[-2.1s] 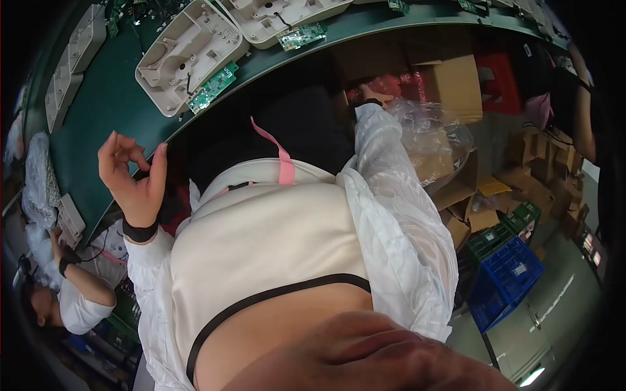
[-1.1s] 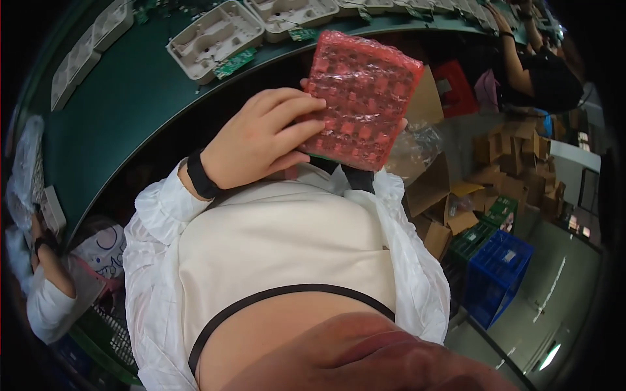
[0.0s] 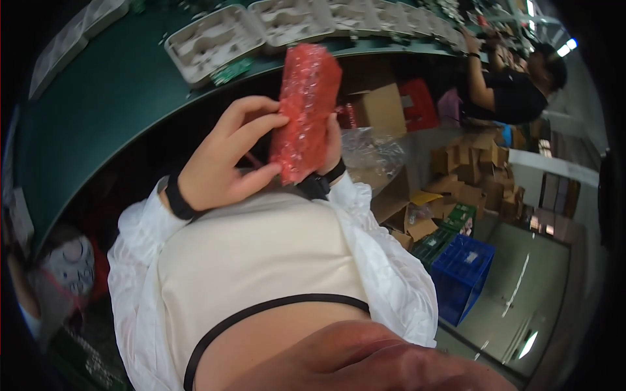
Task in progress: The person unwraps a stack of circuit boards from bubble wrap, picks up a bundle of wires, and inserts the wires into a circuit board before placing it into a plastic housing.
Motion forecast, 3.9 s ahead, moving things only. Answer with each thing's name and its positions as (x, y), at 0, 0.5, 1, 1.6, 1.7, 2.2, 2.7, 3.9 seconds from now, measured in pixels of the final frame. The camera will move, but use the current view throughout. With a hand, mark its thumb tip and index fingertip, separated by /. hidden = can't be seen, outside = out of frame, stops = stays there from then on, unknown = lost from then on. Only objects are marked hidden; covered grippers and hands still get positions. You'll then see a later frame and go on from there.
stack of circuit boards in red bubble wrap: (305, 112) (317, 113) (320, 95) (320, 99) (321, 103) (354, 103) (389, 123) (350, 143)
left hand: (281, 176)/(296, 125) (270, 179)/(299, 133) (257, 156)/(279, 140) (252, 156)/(268, 147) (258, 164)/(269, 155) (286, 156)/(292, 144) (310, 154)/(323, 118) (336, 157)/(324, 131)
right hand: (337, 111)/(301, 96) (353, 116)/(314, 89) (353, 106)/(321, 83) (355, 106)/(330, 86) (356, 104)/(331, 88) (370, 109)/(339, 89) (385, 113)/(343, 107) (342, 128)/(315, 124)

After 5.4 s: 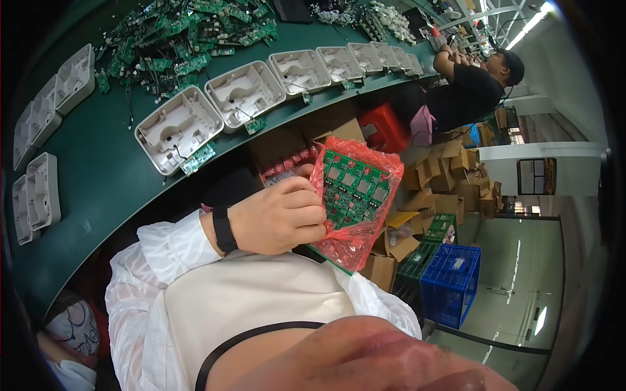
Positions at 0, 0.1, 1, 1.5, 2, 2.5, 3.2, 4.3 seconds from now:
stack of circuit boards in red bubble wrap: (354, 200) (353, 200) (286, 197) (237, 220) (283, 188) (301, 175) (216, 235) (240, 226)
torn piece of red bubble wrap: (350, 240) (349, 241) (322, 229) (281, 228) (214, 266) (199, 180) hidden hidden
left hand: (311, 236)/(318, 230) (313, 241)/(317, 231) (296, 266)/(286, 243) (267, 265)/(257, 250) (216, 310)/(199, 306) (195, 207)/(186, 189) (138, 235)/(181, 193) (155, 231)/(184, 194)
right hand: (353, 173)/(331, 157) (345, 174)/(322, 159) (344, 173)/(290, 153) (264, 210)/(245, 194) (301, 190)/(279, 174) (335, 180)/(305, 158) (232, 184)/(221, 162) (286, 136)/(285, 129)

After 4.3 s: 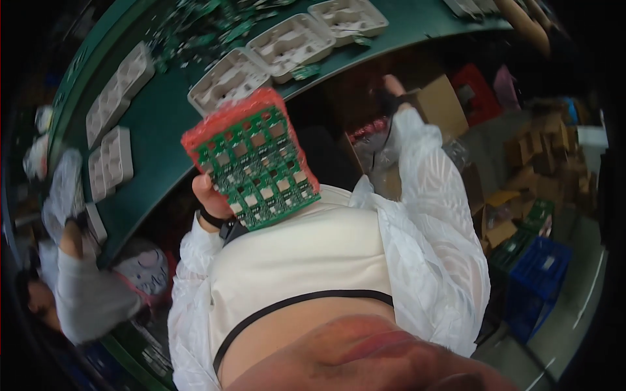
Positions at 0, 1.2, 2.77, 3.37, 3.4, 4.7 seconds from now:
stack of circuit boards in red bubble wrap: (252, 159) (208, 158) (172, 126) stops
torn piece of red bubble wrap: hidden (221, 112) (199, 118) stops
green circuit board panel: hidden (282, 102) (178, 164) (167, 163) (167, 164) (187, 165)
white plastic housing: (228, 81) (228, 81) (228, 81) (274, 75) (279, 72) (338, 29)
white plastic housing: (291, 46) (291, 46) (291, 46) (317, 37) (320, 35) (384, 11)
white plastic housing: (347, 19) (347, 19) (347, 19) (372, 8) (376, 7) hidden
left hand: (203, 176)/(233, 142) (156, 174)/(179, 145) (153, 180)/(156, 161) (147, 177)/(150, 164) (148, 177)/(151, 164) (167, 176)/(168, 159)
right hand: (364, 90)/(362, 84) (332, 96)/(282, 88) (268, 71)/(281, 20) (301, 58)/(317, 8) (307, 55)/(322, 6) outside

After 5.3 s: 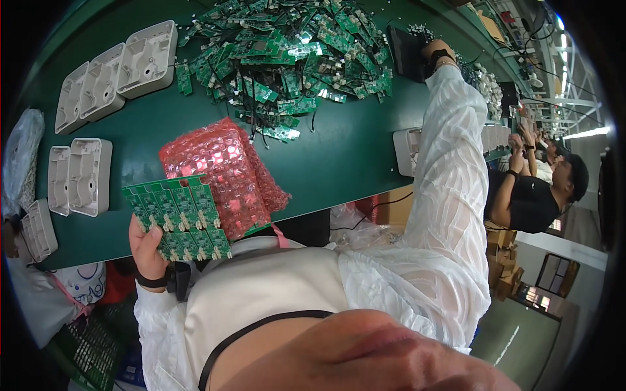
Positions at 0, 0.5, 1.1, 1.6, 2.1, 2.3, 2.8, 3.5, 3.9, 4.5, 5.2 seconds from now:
green circuit board panel: (179, 219) (186, 218) (186, 209) (208, 241) (319, 231) (336, 210) (332, 201) (341, 183) (340, 206) stops
bundle of black wires with white connectors: hidden (434, 47) (464, 34) (484, 73) (393, 181) (369, 160) (383, 118) (373, 160) (328, 189) (310, 201) (344, 227)
left hand: (152, 228)/(153, 198) (159, 225)/(159, 195) (154, 217)/(156, 188) (171, 241)/(173, 204) (301, 203)/(310, 188) (323, 195)/(332, 182) (311, 185)/(325, 184) (335, 187)/(351, 191) (343, 206)/(358, 206) (312, 192)/(336, 200) (323, 218)/(324, 213)
right hand: (426, 49)/(431, 49) (440, 45)/(443, 49) (464, 39)/(460, 46) (489, 93)/(477, 104) (400, 195)/(388, 204) (381, 179)/(373, 188) (381, 128)/(372, 136) (381, 179)/(369, 189) (340, 219)/(330, 219) (335, 237)/(328, 221) (375, 192)/(380, 186)

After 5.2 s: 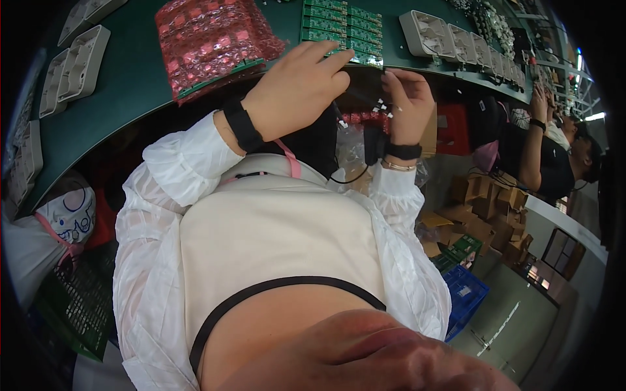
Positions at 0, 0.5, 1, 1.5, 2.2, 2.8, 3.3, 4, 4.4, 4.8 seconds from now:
bundle of black wires with white connectors: (352, 98) (360, 93) (351, 95) (346, 97) (344, 95) (350, 94) (328, 50) (350, 72) (356, 91) (352, 94)
black wire with white connectors: (385, 76) (418, 65) (395, 75) (400, 75) (389, 84) hidden hidden hidden hidden hidden
black wire with white connectors: hidden hidden hidden hidden hidden hidden hidden hidden (435, 72) (421, 53)
left hand: (328, 85)/(328, 79) (331, 85)/(328, 78) (326, 90)/(324, 82) (324, 90)/(320, 84) (322, 89)/(318, 84) (321, 80)/(318, 78) (336, 28)/(362, 47) (341, 74)/(345, 77) (339, 92)/(341, 86) (321, 83)/(325, 75)
right hand: (389, 76)/(394, 72) (387, 56)/(392, 52) (380, 56)/(381, 50) (384, 54)/(383, 49) (380, 62)/(379, 52) (391, 65)/(389, 51) (356, 97)/(359, 79) (394, 80)/(393, 69) (410, 65)/(413, 62) (388, 46)/(391, 42)

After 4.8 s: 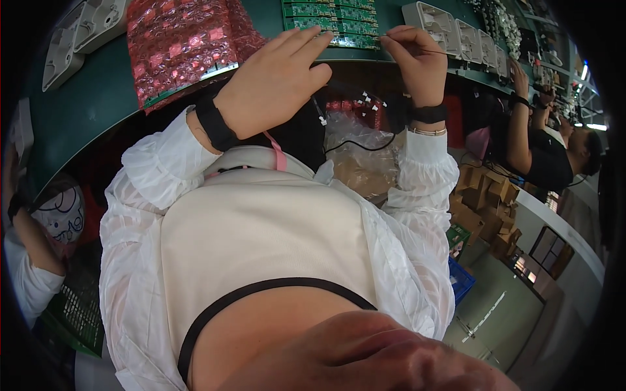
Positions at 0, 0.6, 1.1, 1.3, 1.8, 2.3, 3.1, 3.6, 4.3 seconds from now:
bundle of black wires with white connectors: (342, 93) (336, 91) (338, 88) (336, 86) (334, 71) (327, 51) (286, 51) (297, 56) (301, 77)
black wire with white connectors: (423, 49) (406, 56) (394, 64) (389, 66) (388, 37) hidden hidden hidden hidden
left hand: (308, 79)/(313, 71) (302, 80)/(304, 73) (302, 78)/(304, 71) (301, 76)/(303, 70) (311, 70)/(312, 50) (339, 66)/(333, 91) (307, 41)/(330, 62) (316, 61)/(328, 74) (328, 102)/(327, 104)
right hand: (387, 39)/(390, 35) (381, 38)/(380, 33) (383, 47)/(378, 38) (383, 52)/(375, 41) (377, 48)/(375, 32) (375, 57)/(366, 38) (387, 48)/(374, 45) (396, 51)/(388, 46) (406, 68)/(403, 59)

